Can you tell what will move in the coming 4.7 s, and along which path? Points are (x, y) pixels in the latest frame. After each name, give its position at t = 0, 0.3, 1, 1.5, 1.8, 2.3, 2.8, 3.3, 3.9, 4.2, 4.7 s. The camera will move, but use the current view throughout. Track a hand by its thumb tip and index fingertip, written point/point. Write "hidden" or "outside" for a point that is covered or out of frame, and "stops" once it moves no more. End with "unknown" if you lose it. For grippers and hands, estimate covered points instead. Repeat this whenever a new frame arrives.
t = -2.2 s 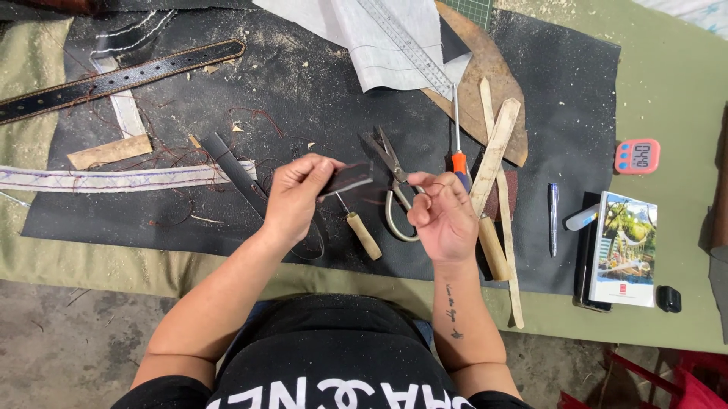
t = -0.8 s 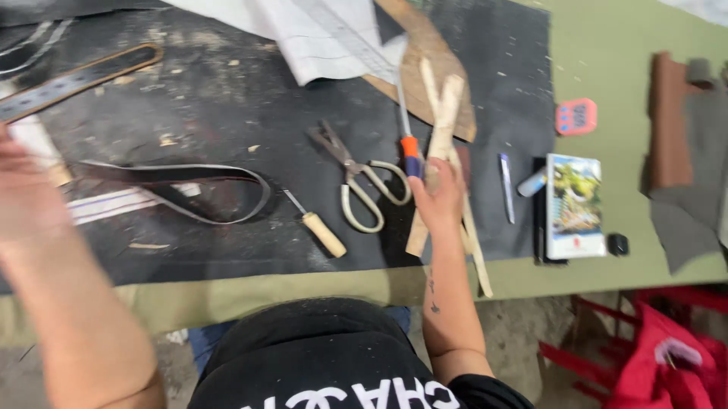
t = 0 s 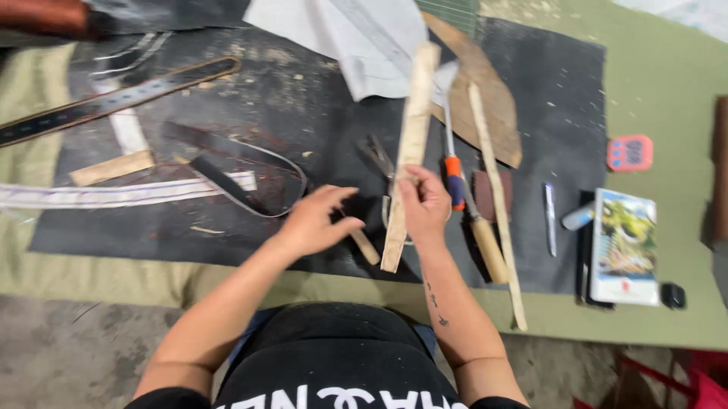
wide pale pointed strip: (411, 157) (334, 153) (328, 153) (329, 155) (329, 158) (334, 159) (331, 161) (332, 164) (323, 156) (331, 155) (323, 158)
wooden-handled knife: (479, 223) (479, 223) (479, 223) (479, 223) (479, 223) (503, 215) (512, 215) (509, 220) (410, 206) (348, 194) (331, 200)
left hand: (359, 223)/(355, 190) (354, 206)/(356, 197) (328, 195)/(334, 178) (333, 187)/(322, 159) (332, 188)/(323, 159) (325, 180)/(327, 165) (318, 181)/(324, 167) (334, 191)/(321, 169) (329, 196)/(316, 163) (335, 196)/(332, 180) (317, 169)/(319, 156)
right hand: (406, 182)/(411, 168) (345, 186)/(349, 164) (435, 181)/(455, 162) (451, 182)/(462, 166) (479, 190)/(491, 180) (472, 215)/(483, 205) (468, 221)/(480, 203) (468, 235)/(487, 211) (389, 219)/(402, 188) (335, 214)/(346, 187) (321, 223)/(331, 187)

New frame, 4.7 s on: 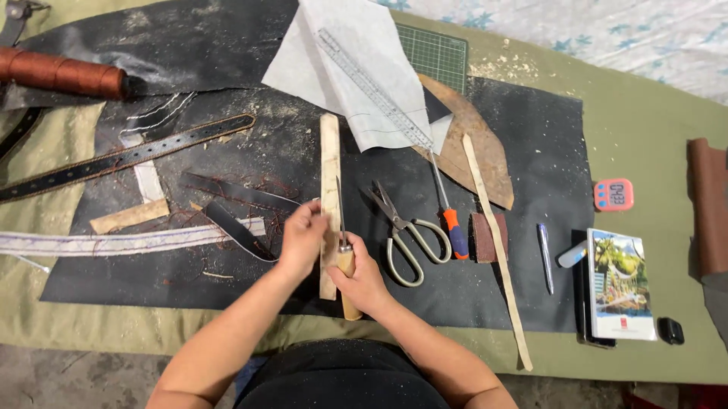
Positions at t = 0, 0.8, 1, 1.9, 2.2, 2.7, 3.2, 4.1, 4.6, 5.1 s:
black leather strap with pale edge: (267, 222) (267, 222) (267, 222) (267, 222) (245, 210) (254, 211) stops
wide pale pointed strip: (331, 207) (315, 233) (309, 231) (334, 241) (328, 239) (329, 236) (337, 234) stops
wooden-handled knife: (345, 250) (349, 279) (346, 279) (371, 275) (391, 250) (387, 250) (352, 238) (356, 239) (364, 272) (355, 251)
orange and blue screwdriver: (449, 216) (449, 216) (449, 216) (449, 216) (464, 211) stops
wooden-handled awl: (359, 274) (359, 274) (359, 274) (381, 254) (388, 250) (400, 243) stops
metal scissors with grey handles: (404, 233) (404, 233) (404, 233) (404, 233) (419, 224) stops
left hand: (325, 216)/(328, 204) (317, 202)/(306, 188) (313, 200)/(294, 186) (331, 228)/(330, 221) (326, 220)/(315, 213) (334, 254)/(329, 228) (344, 252)/(340, 223) stops
right hand: (330, 268)/(339, 233) (339, 303)/(337, 271) (338, 300)/(334, 269) (357, 288)/(361, 269) (378, 255)/(385, 242) (387, 264)/(391, 232) (349, 255)/(351, 222) (356, 251)/(357, 222) (361, 286)/(360, 257) (358, 273)/(359, 239)

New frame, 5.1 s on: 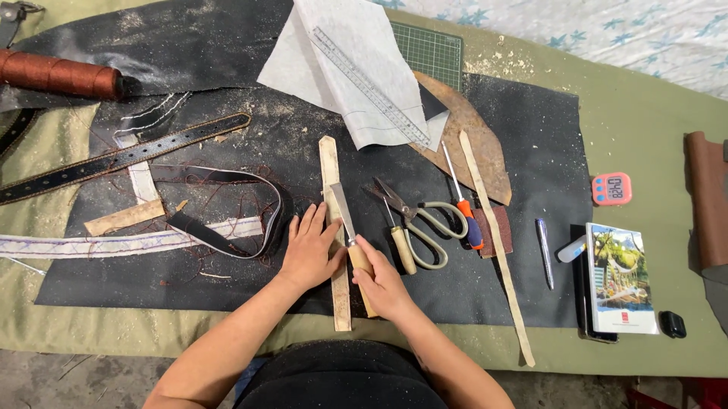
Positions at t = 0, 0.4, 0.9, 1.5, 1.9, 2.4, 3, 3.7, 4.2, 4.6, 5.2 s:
wide pale pointed strip: (337, 234) (337, 234) (337, 234) (337, 234) (337, 218) (335, 208) stops
wooden-handled knife: (355, 247) (355, 250) (355, 249) (350, 226) (353, 234) (360, 237) (351, 237) (349, 218) (349, 212) stops
right hand: (358, 270)/(358, 237) (359, 271)/(359, 239) (357, 271)/(359, 239) (355, 244)/(354, 216) (359, 249)/(356, 222) (362, 255)/(362, 225) (351, 256)/(353, 224) (352, 231)/(351, 204) (352, 224)/(351, 199) (354, 224)/(354, 198) (350, 221)/(350, 194)

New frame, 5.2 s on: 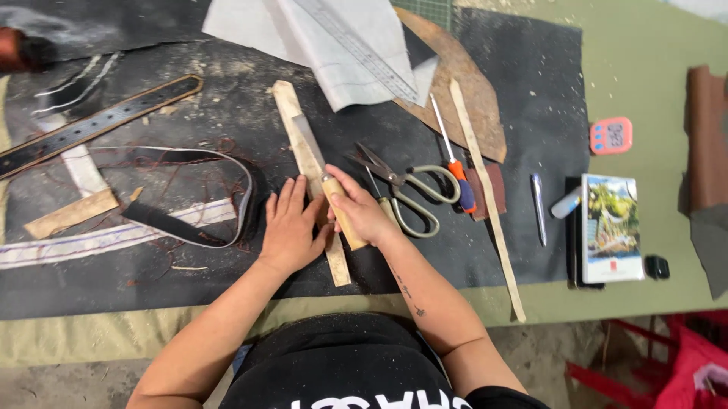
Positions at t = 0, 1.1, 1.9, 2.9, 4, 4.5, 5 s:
wooden-handled knife: (330, 182) (317, 185) (320, 187) (318, 190) (317, 188) (324, 192) (326, 191)
right hand: (331, 196)/(328, 165) (318, 200)/(311, 170) (323, 203)/(316, 171) (320, 207)/(313, 175) (320, 205)/(313, 172) (322, 218)/(326, 175) (322, 215)/(331, 175)

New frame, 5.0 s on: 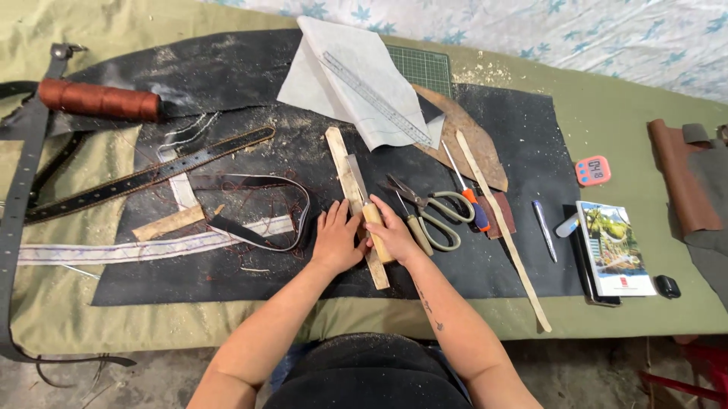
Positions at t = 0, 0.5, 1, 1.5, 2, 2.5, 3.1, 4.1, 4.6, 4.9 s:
right hand: (367, 224)/(372, 194) (368, 225)/(374, 194) (371, 230)/(374, 195) (371, 231)/(371, 197) (378, 228)/(374, 204) (374, 212)/(366, 191) (373, 222)/(365, 199) (372, 228)/(365, 204) (371, 227)/(364, 203) (363, 214)/(356, 191)

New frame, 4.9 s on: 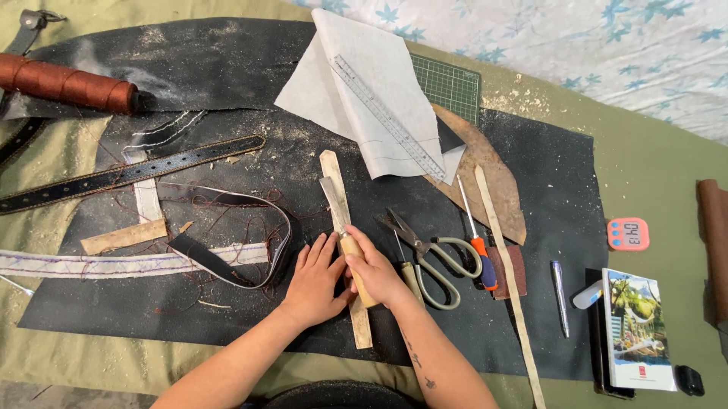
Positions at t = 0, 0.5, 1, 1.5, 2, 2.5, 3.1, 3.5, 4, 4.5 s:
wide pale pointed strip: (346, 249) (346, 249) (346, 249) (346, 249) (346, 249) (346, 249) (342, 230) (342, 228) (342, 223) (340, 218)
wooden-handled knife: (347, 237) (351, 247) (357, 250) (348, 250) (350, 255) (347, 249) (351, 237) (354, 238) (361, 231) (368, 239)
left hand: (352, 294)/(349, 256) (345, 277)/(338, 238) (345, 240)/(350, 212) (340, 241)/(331, 197) (338, 242)/(322, 200) (337, 239)/(321, 201) (340, 234)/(321, 201) (341, 235)/(323, 198) (342, 236)/(326, 199) (341, 238)/(331, 202)
right hand: (349, 257)/(346, 226) (354, 265)/(350, 234) (370, 337)/(367, 270) (337, 285)/(341, 266) (340, 288)/(343, 271) (339, 280)/(340, 267) (346, 268)/(350, 254) (350, 267)/(356, 252) (359, 255)/(366, 241) (358, 266)/(367, 250)

